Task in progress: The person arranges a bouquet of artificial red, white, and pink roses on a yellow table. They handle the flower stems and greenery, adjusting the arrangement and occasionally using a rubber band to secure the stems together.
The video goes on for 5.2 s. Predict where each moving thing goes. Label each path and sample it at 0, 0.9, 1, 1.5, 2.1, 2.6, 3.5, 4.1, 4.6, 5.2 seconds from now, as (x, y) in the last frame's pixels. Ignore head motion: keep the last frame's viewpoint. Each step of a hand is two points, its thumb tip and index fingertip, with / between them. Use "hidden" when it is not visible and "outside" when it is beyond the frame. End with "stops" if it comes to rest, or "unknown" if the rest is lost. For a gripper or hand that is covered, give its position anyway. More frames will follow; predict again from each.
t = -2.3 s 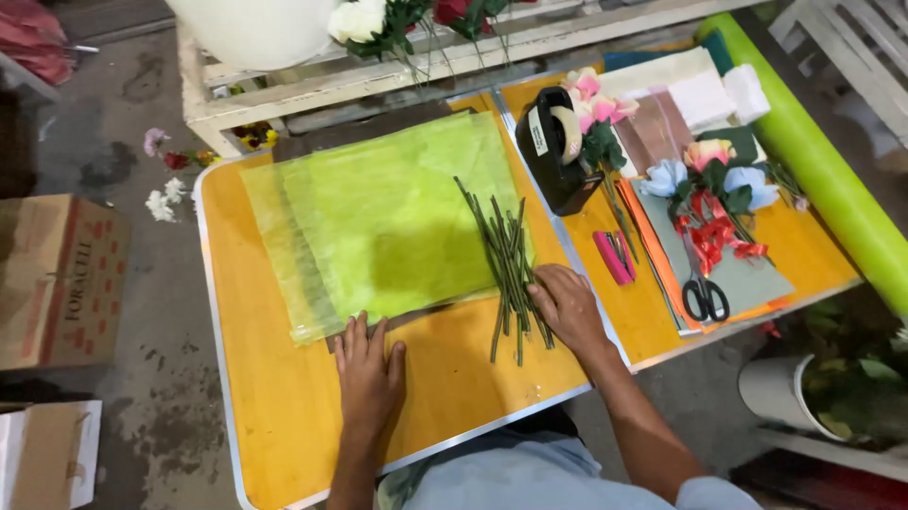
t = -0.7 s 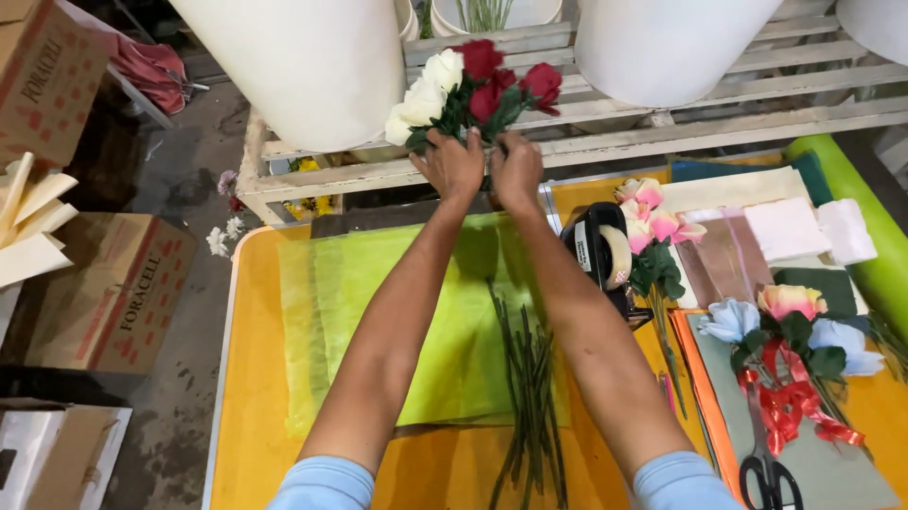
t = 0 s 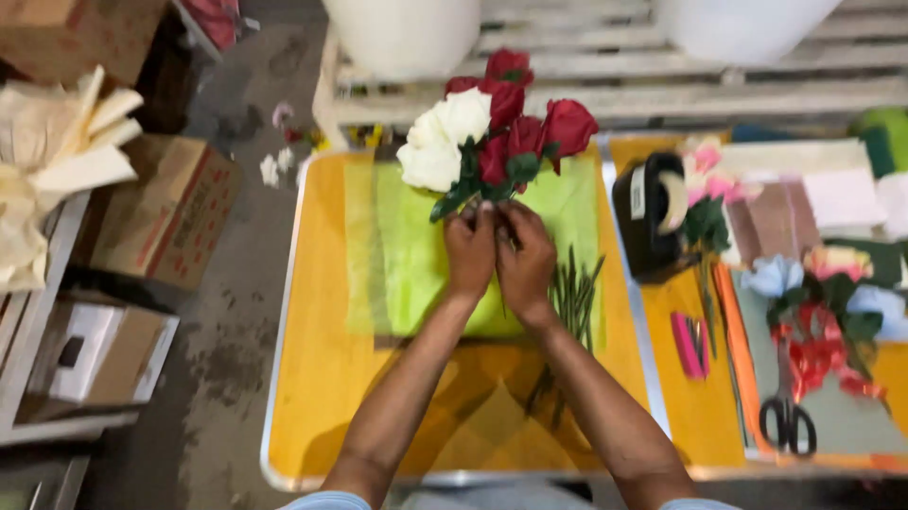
bunch of red and white roses: (482, 147) (435, 268) (431, 267) (426, 265) (438, 262) (442, 256) stops
single red rose: (508, 68) (508, 68) (500, 78) (509, 149) (556, 256) (563, 260) (563, 260) (563, 260) (556, 241) (455, 304)
green stem: hidden hidden hidden hidden hidden hidden hidden hidden (593, 312) (633, 298)
left hand: (486, 206)/(490, 220) (412, 337)/(400, 318) (402, 341)/(392, 322) (390, 328)/(371, 320) (388, 293)/(379, 283) (410, 334)/(412, 327) (425, 288)/(426, 294) (497, 331)/(504, 312) (541, 298)/(544, 294) (464, 355)/(475, 347)
right hand: (500, 225)/(499, 207) (509, 150)/(509, 150) (501, 94)/(504, 89) (520, 226)/(516, 214) (527, 335)/(525, 322) (505, 349)/(499, 341) (428, 298)/(413, 287) (571, 362)/(567, 354) (587, 349)/(588, 335) (625, 354)/(628, 338)

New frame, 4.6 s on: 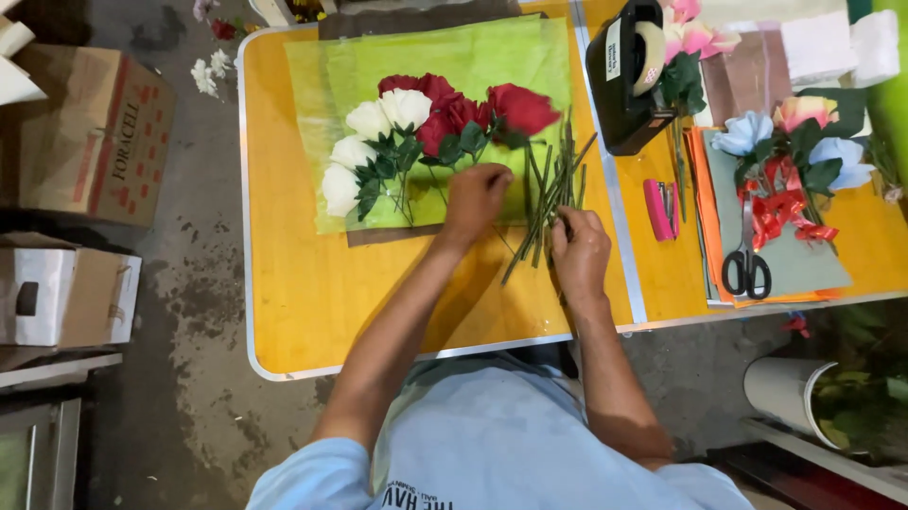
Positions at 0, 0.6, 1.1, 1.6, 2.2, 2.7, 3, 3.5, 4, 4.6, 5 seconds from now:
single red rose: (525, 113) (424, 185) (395, 179) (418, 181) (408, 188) (402, 188) (416, 188) (423, 190) (428, 188) stops
bunch of pink roses: (687, 54) (687, 54) (687, 54) (687, 54) (687, 54) (687, 54) (682, 54) (725, 41) (500, 69) (504, 70) (509, 65)
green stem: (565, 184) (604, 163) (549, 170) (518, 207) (575, 185) hidden hidden hidden hidden hidden hidden
left hand: (512, 177)/(515, 172) (438, 235)/(448, 227) (428, 237)/(430, 225) (437, 232)/(432, 226) (424, 238)/(427, 233) (426, 241)/(428, 232) (428, 243)/(431, 238) (435, 245)/(436, 237) (436, 247)/(432, 234) stops
right hand: (560, 222)/(560, 208) (596, 219)/(599, 204) (547, 226)/(548, 210) (513, 250)/(521, 231) (555, 229)/(567, 215) (607, 186)/(610, 177) (669, 133)/(673, 132) (600, 168)/(621, 155) (489, 190)/(495, 174) (488, 197)/(495, 187) (497, 193)/(501, 178)

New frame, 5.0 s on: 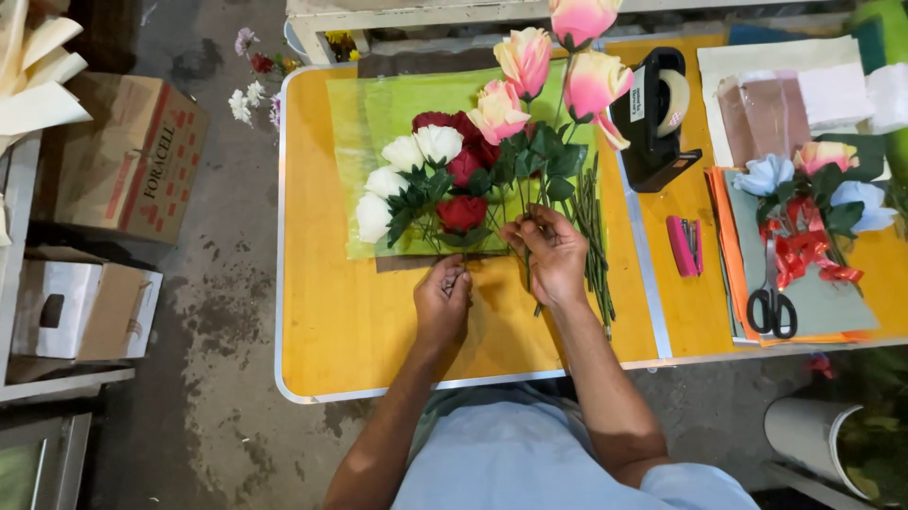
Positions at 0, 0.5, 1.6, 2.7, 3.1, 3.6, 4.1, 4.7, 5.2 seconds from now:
bunch of pink roses: (546, 106) (468, 143) (332, 208) (406, 187) (433, 184) (433, 180) (418, 155) (426, 131) (416, 131)
single pink rose: (824, 157) (824, 157) (824, 157) (827, 157) outside (720, 148) (512, 160) (579, 158) (494, 123)
light blue flower: (861, 205) (861, 205) (861, 205) (861, 205) (852, 119) hidden hidden hidden (834, 217)
left hand: (466, 274)/(461, 256) (457, 251)/(467, 241) (385, 272)/(392, 276) (430, 271)/(434, 272) (448, 276)/(454, 274) (459, 266)/(466, 263) (459, 229)/(458, 233) (453, 209)/(465, 227) (457, 204)/(460, 210)
right hand: (527, 223)/(531, 209) (491, 260)/(501, 245) (518, 241)/(516, 228) (818, 196)/(818, 188) (847, 180)/(849, 180) (819, 165)/(840, 144) (489, 247)/(488, 232) (513, 234)/(514, 214) (467, 216)/(465, 204)

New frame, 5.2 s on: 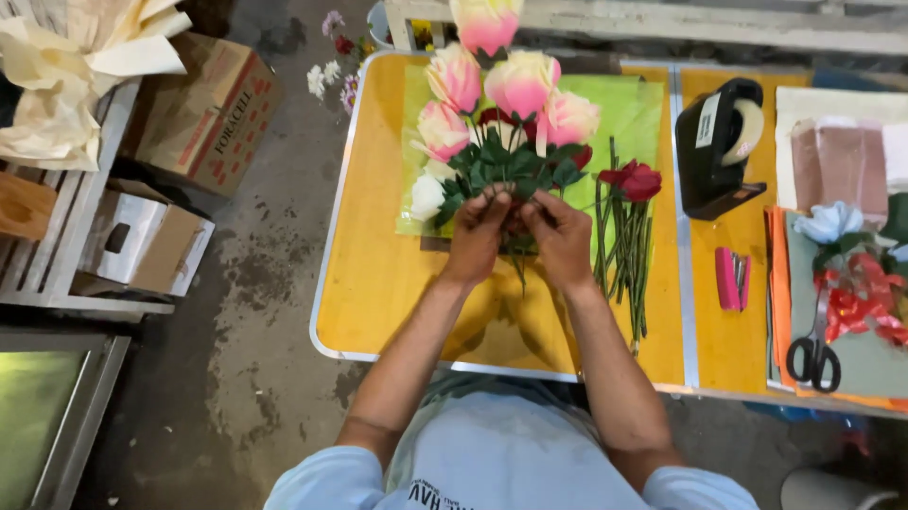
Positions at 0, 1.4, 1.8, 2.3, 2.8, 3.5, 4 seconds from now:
bunch of pink roses: (494, 113) (506, 134) (527, 126) (541, 113) (548, 115) (578, 108) (604, 116)
single pink rose: (567, 119) (616, 162) (607, 133) (622, 120) (620, 120) (636, 117) (663, 134)
left hand: (515, 192)/(517, 199) (506, 209)/(521, 224) (521, 219)/(525, 227) (528, 216)/(534, 195) (530, 215)/(529, 207) (541, 217)/(544, 214) (557, 220)/(559, 220)
right hand: (523, 206)/(523, 193) (556, 246)/(560, 235) (550, 217)/(554, 207) (548, 202)/(550, 193) (550, 203)/(551, 193) (556, 200)/(555, 201) (560, 205)/(560, 212)

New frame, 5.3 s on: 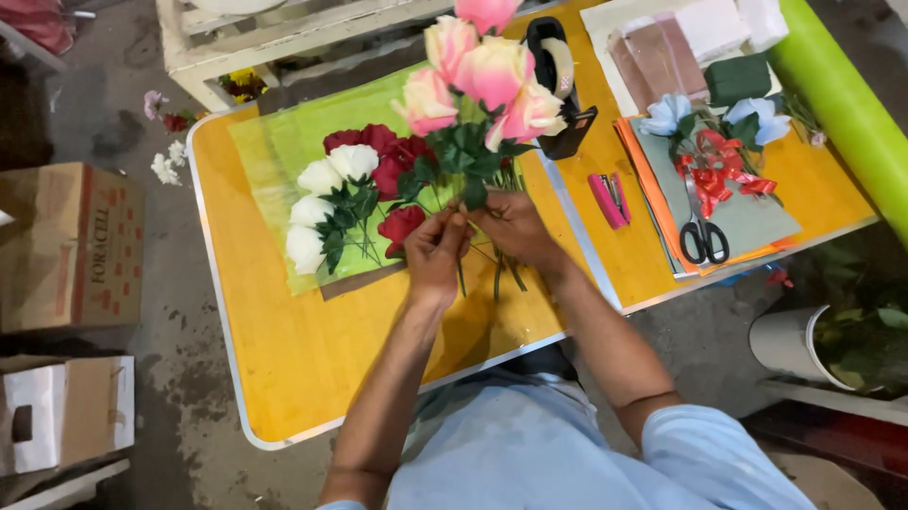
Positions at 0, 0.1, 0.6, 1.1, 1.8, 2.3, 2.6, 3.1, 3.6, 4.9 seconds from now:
bunch of pink roses: (475, 106) (451, 105) (417, 105) (424, 98) (428, 127) (427, 124) (421, 101) (427, 116) (443, 118) (464, 123)
single pink rose: (528, 113) (506, 104) (476, 106) (481, 97) (483, 133) (483, 128) (477, 99) (483, 111) (493, 126) (532, 121)
left hand: (460, 214)/(467, 220) (444, 215)/(452, 213) (427, 216)/(432, 217) (428, 209)/(436, 215) (436, 234)/(441, 232) (435, 234)/(441, 233) (427, 220)/(430, 221) (418, 232)/(425, 231) (424, 238)/(429, 237) (433, 239)/(447, 245)
right hand: (467, 205)/(454, 204) (502, 164)/(500, 170) (563, 86)/(567, 98) (584, 64)/(593, 89) (623, 102)/(598, 127) (583, 144)/(581, 151) (534, 169)/(527, 171) (426, 235)/(422, 240) (435, 231)/(439, 239) (468, 231)/(461, 220)

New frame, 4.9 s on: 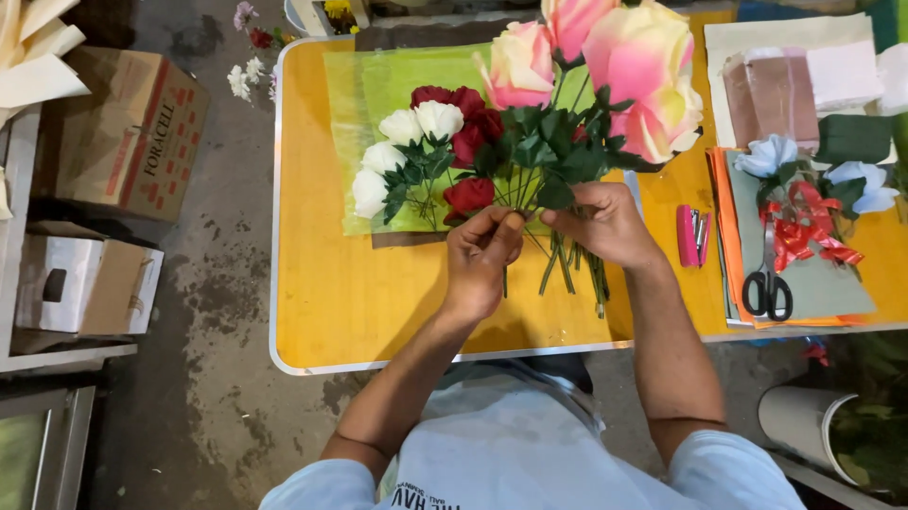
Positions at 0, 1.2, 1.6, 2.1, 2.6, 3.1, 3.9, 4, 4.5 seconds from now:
bunch of pink roses: (582, 106) (578, 101) (587, 96) (631, 140) (651, 171) (732, 229) (597, 94) (579, 85) (460, 57)
single pink rose: (655, 122) (638, 130) (644, 117) (694, 180) (693, 218) (763, 295) (588, 103) (567, 92) (436, 38)
left hand: (516, 214)/(528, 225) (519, 219)/(522, 223) (516, 211)/(522, 224) (539, 259)/(538, 271) (545, 280)/(544, 281) (570, 294)/(579, 283) (490, 219)/(499, 218) (480, 212)/(483, 206) (440, 178)/(439, 170)
right hand: (544, 217)/(542, 204) (532, 211)/(526, 206) (545, 209)/(542, 199) (530, 229)/(531, 225) (523, 247)/(500, 248) (473, 197)/(457, 192) (464, 204)/(480, 208) (443, 206)/(459, 209) (451, 228)/(463, 217)

